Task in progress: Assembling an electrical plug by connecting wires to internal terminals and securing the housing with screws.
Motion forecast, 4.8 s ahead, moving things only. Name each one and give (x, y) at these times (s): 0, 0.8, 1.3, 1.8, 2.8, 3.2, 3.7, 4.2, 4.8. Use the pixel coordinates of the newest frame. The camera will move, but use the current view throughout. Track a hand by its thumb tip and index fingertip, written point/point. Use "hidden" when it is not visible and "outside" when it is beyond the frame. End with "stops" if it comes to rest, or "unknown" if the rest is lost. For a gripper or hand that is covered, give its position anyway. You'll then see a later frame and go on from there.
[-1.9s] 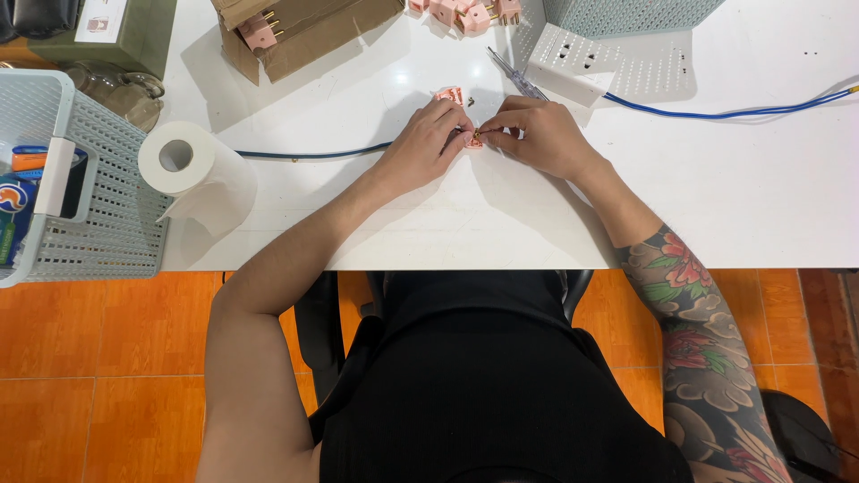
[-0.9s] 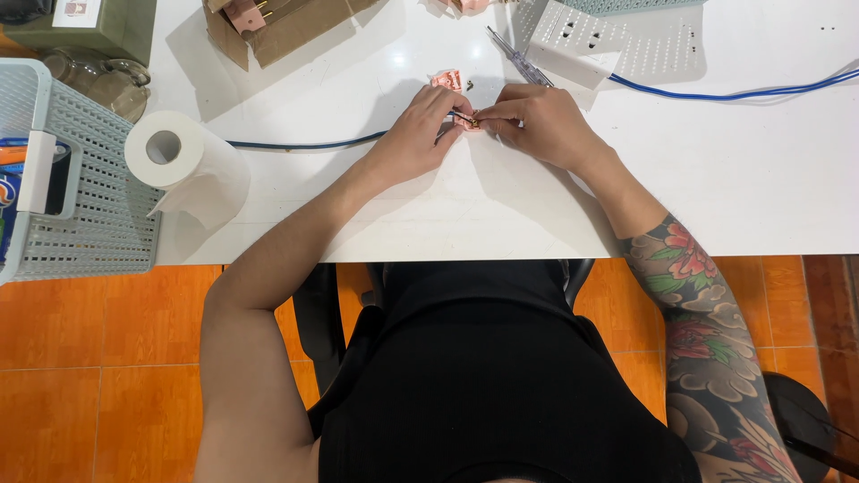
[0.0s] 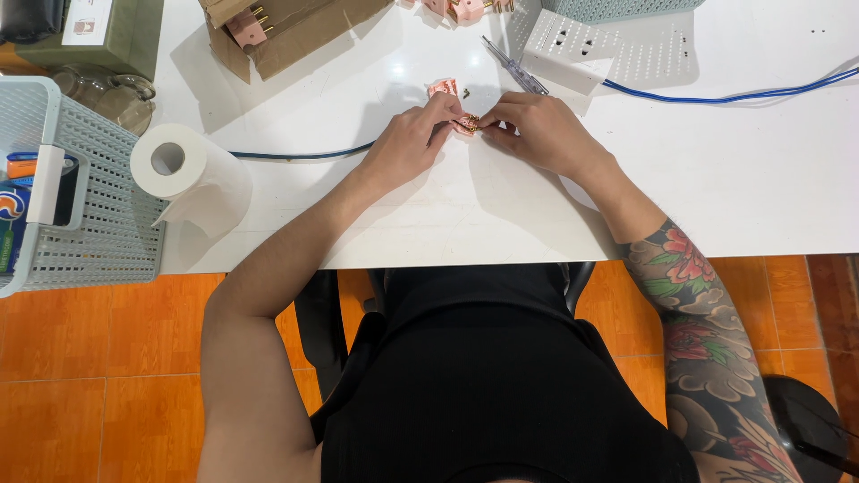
left hand: (447, 126)/(454, 114) (453, 132)/(468, 127) (450, 130)/(465, 121) (450, 130)/(460, 118) (453, 132)/(465, 104) stops
right hand: (487, 133)/(482, 127) (489, 137)/(486, 133) (512, 105)/(508, 100) (521, 123)/(515, 127) (463, 136)/(470, 129) (467, 126)/(475, 117) (473, 126)/(479, 121) stops

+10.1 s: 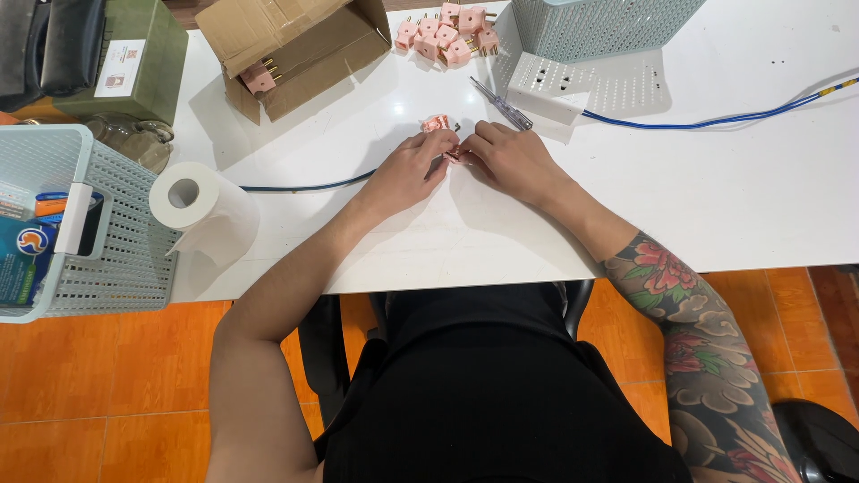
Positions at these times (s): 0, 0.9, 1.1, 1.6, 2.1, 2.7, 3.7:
clear-handled tester screwdriver: (502, 105) (503, 104) (512, 101) (491, 115) (482, 124) (468, 126) (477, 123)
left hand: (448, 162)/(456, 139) (443, 160)/(454, 148) (447, 160)/(460, 153) (443, 162)/(463, 157) (444, 161)/(462, 156) (445, 160)/(454, 149) (445, 161)/(452, 144)
right hand: (463, 157)/(471, 151) (506, 123)/(516, 108) (511, 114)/(524, 103) (490, 117)/(490, 84) (479, 127)/(473, 104) (461, 129)/(457, 105) (462, 130)/(475, 100)

